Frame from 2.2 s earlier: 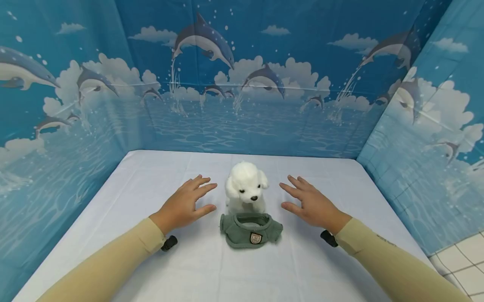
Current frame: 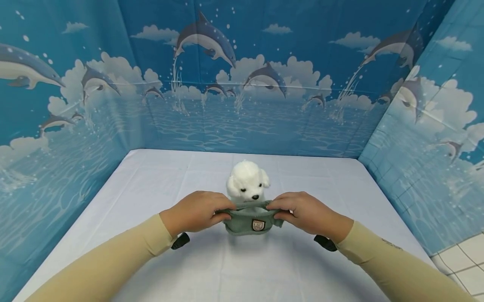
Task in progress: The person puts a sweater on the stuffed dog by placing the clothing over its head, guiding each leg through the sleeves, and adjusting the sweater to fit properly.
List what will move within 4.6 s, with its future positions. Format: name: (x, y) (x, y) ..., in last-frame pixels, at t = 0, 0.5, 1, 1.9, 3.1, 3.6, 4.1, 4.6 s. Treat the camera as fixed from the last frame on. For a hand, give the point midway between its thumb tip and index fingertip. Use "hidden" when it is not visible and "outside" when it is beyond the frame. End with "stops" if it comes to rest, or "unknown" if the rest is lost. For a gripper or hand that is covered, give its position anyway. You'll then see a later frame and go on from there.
small green sweater: (250, 219) (250, 200) (246, 170) (244, 178) (245, 187) (245, 190) stops
left hand: (240, 216) (237, 197) (235, 167) (243, 177) (244, 183) (245, 186) stops
right hand: (280, 215) (281, 193) (274, 161) (265, 172) (263, 177) (264, 179) stops

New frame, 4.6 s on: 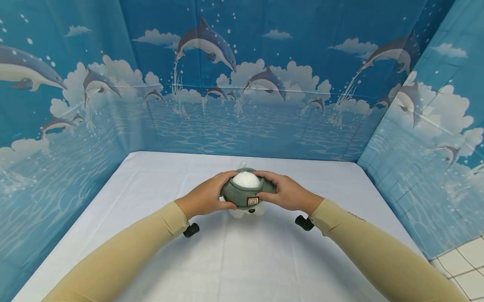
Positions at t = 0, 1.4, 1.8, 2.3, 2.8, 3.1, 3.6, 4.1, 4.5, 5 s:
small green sweater: (245, 195) (247, 198) (246, 199) (246, 201) (245, 203) (246, 204) (246, 205) stops

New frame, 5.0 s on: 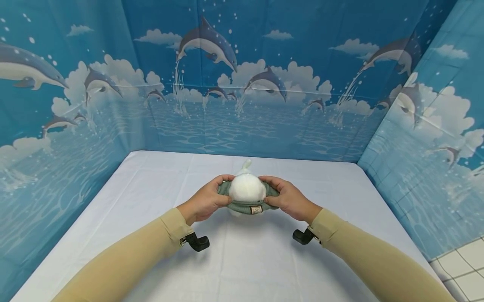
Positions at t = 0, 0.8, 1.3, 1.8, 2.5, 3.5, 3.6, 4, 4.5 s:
small green sweater: (248, 207) (247, 210) (246, 211) (247, 211) (246, 209) (242, 207) (242, 208) (237, 205) (261, 201)

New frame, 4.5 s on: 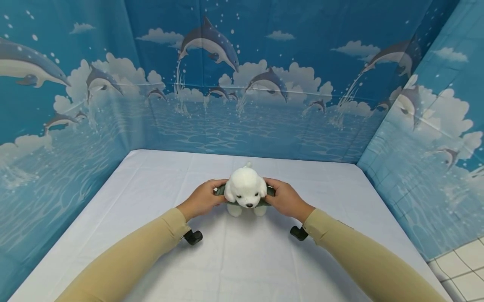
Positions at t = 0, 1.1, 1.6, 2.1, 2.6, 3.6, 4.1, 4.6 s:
white stuffed dog: (247, 190) (248, 190) (251, 190) (244, 197) (241, 208) (244, 213) stops
small green sweater: (262, 200) (266, 199) (260, 196) (247, 198) (235, 204) (236, 206) (239, 199) (243, 191)
left hand: (239, 188) (254, 172) (252, 186) (234, 182) (226, 190) (248, 197) (248, 198) (251, 202)
right hand: (265, 188) (272, 191) (272, 193) (272, 189) (262, 211) (256, 211) (255, 209) (259, 205)

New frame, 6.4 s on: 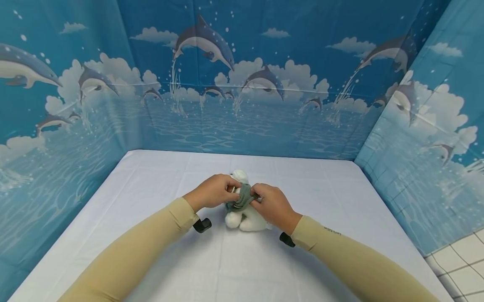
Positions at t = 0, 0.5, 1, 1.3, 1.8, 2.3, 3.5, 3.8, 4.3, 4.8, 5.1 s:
white stuffed dog: (244, 207) (244, 207) (244, 207) (244, 207) (245, 209) (245, 209) (241, 200) (241, 198) (245, 211) stops
small green sweater: (242, 197) (241, 198) (242, 201) (242, 202) (242, 204) (242, 205) (244, 193) (245, 199) (251, 203) stops
left hand: (249, 191) (248, 189) (247, 189) (249, 187) (247, 183) (250, 186) (237, 197) (246, 195) (252, 208) stops

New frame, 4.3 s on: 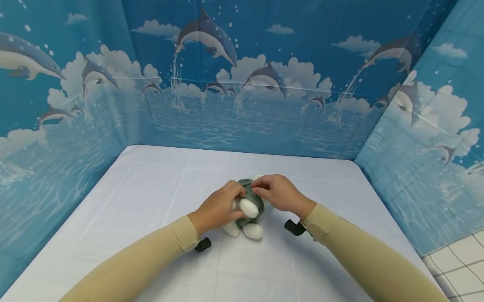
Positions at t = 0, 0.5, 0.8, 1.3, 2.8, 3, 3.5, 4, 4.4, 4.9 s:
left hand: (252, 206) (257, 209) (254, 208) (251, 203) (252, 198) (251, 198) (249, 201) (242, 205) (247, 208) (241, 205)
right hand: (259, 192) (259, 198) (265, 197) (263, 210) (262, 196) (260, 198) (264, 195) stops

